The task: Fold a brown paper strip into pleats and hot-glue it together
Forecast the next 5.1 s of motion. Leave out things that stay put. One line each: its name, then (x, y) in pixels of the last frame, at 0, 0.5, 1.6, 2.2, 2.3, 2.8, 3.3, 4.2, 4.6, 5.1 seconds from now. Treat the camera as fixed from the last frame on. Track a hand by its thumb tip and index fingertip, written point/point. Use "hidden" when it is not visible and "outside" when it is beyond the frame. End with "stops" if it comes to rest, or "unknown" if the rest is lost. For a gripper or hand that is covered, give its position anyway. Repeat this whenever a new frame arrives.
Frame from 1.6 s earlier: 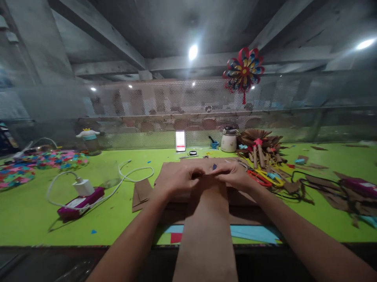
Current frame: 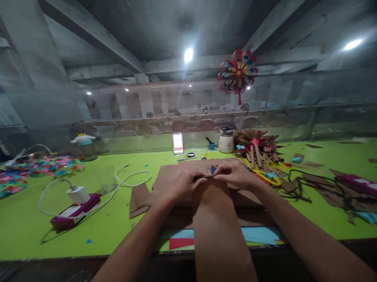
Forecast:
long brown paper strip: (218, 229) (215, 228) (216, 224) (219, 224) (218, 224) (222, 219) (215, 213) (214, 213) (213, 215) (218, 216)
right hand: (216, 179)/(215, 179) (216, 181)/(211, 178) (215, 181)/(215, 184) (218, 180)/(220, 186) (220, 178)/(221, 185) (225, 166)/(215, 162) (214, 176)/(207, 177) (211, 180)/(208, 182) (215, 182)/(209, 182) (212, 182)/(206, 181)

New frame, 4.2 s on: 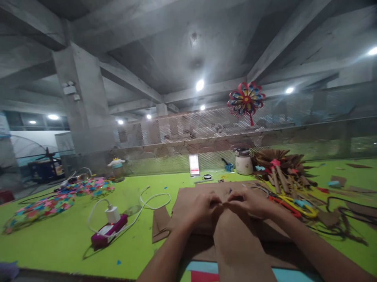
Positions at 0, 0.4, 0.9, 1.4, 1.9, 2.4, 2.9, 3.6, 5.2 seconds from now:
long brown paper strip: (237, 243) (236, 245) (242, 246) (245, 252) (258, 268) (255, 268) (256, 265) (251, 267) (229, 250)
left hand: (220, 207)/(223, 208) (220, 208)/(221, 210) (224, 207)/(229, 206) (225, 206)/(226, 217) (229, 207)/(234, 212) (230, 210)/(235, 210) (227, 209)/(229, 212) (224, 209)/(222, 217) (215, 189)/(221, 192)
right hand: (231, 204)/(228, 206) (235, 206)/(229, 206) (232, 207)/(226, 205) (232, 207)/(226, 208) (237, 206)/(228, 201) (236, 206)/(235, 208) (236, 210)/(230, 208) (236, 206)/(234, 208) (231, 203)/(231, 204)

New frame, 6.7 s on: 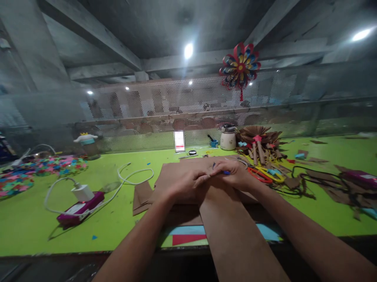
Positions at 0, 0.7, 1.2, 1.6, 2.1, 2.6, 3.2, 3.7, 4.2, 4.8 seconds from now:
long brown paper strip: (233, 230) (228, 228) (227, 223) (224, 222) (219, 222) (221, 225) (217, 229) (234, 223) (196, 218) (218, 233)
left hand: (211, 176)/(212, 183) (211, 178)/(212, 181) (209, 177)/(213, 181) (209, 178)/(214, 178) (211, 178)/(211, 180) (205, 180)/(202, 186) (200, 177)/(196, 185) (210, 179)/(213, 179) unknown
right hand: (216, 176)/(211, 176) (216, 177)/(214, 180) (218, 176)/(214, 175) (218, 175)/(216, 176) (215, 175)/(212, 178) (216, 177)/(217, 180) (224, 169)/(217, 172) (217, 176)/(208, 174) (216, 172)/(214, 174) (216, 182)/(212, 180)

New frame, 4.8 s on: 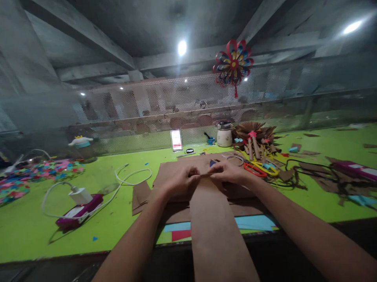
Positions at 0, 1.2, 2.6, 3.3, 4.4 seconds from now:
long brown paper strip: (215, 227) (227, 226) (216, 220) (216, 221) (207, 218)
left hand: (198, 178)/(200, 179) (207, 176)/(212, 178) (203, 177)/(210, 173) (204, 178)/(211, 176) (195, 173)/(195, 176)
right hand: (212, 178)/(208, 177) (216, 176)/(206, 170) (214, 174)/(210, 173) (214, 178)/(209, 178) (214, 172)/(218, 178)

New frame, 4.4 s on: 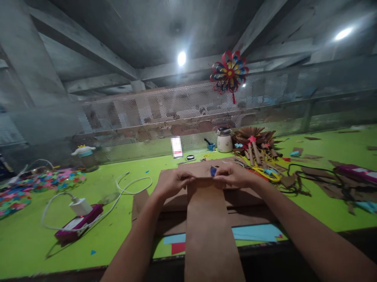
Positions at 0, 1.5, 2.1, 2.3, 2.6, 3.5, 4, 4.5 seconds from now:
long brown paper strip: (209, 229) (212, 231) (214, 227) (220, 227) (231, 233) (232, 234) (224, 231) (220, 230)
left hand: (195, 181)/(196, 184) (206, 190)/(208, 190) (199, 189)/(203, 184) (204, 188)/(210, 186) (205, 184)/(211, 187) (207, 185)/(212, 183) (206, 183)/(211, 182) (204, 184)/(205, 186)
right hand: (215, 180)/(219, 186) (209, 190)/(212, 195) (214, 183)/(205, 183) (211, 185)/(203, 186) (213, 185)/(205, 185) (214, 182)/(212, 183) (215, 181)/(211, 179) (215, 180)/(213, 183)

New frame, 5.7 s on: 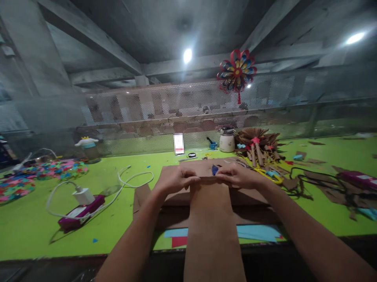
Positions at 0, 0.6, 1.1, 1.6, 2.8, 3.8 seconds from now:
long brown paper strip: (212, 227) (214, 225) (249, 225) (220, 227) (225, 232) (225, 231)
left hand: (201, 180)/(196, 186) (203, 179)/(202, 186) (200, 169)/(206, 175) (203, 184)/(203, 185) (209, 183)/(211, 187) (207, 186)/(208, 188)
right hand: (218, 178)/(221, 185) (217, 183)/(206, 174) (213, 188)/(211, 192) (217, 183)/(209, 180) (218, 183)/(209, 177) (217, 184)/(214, 183)

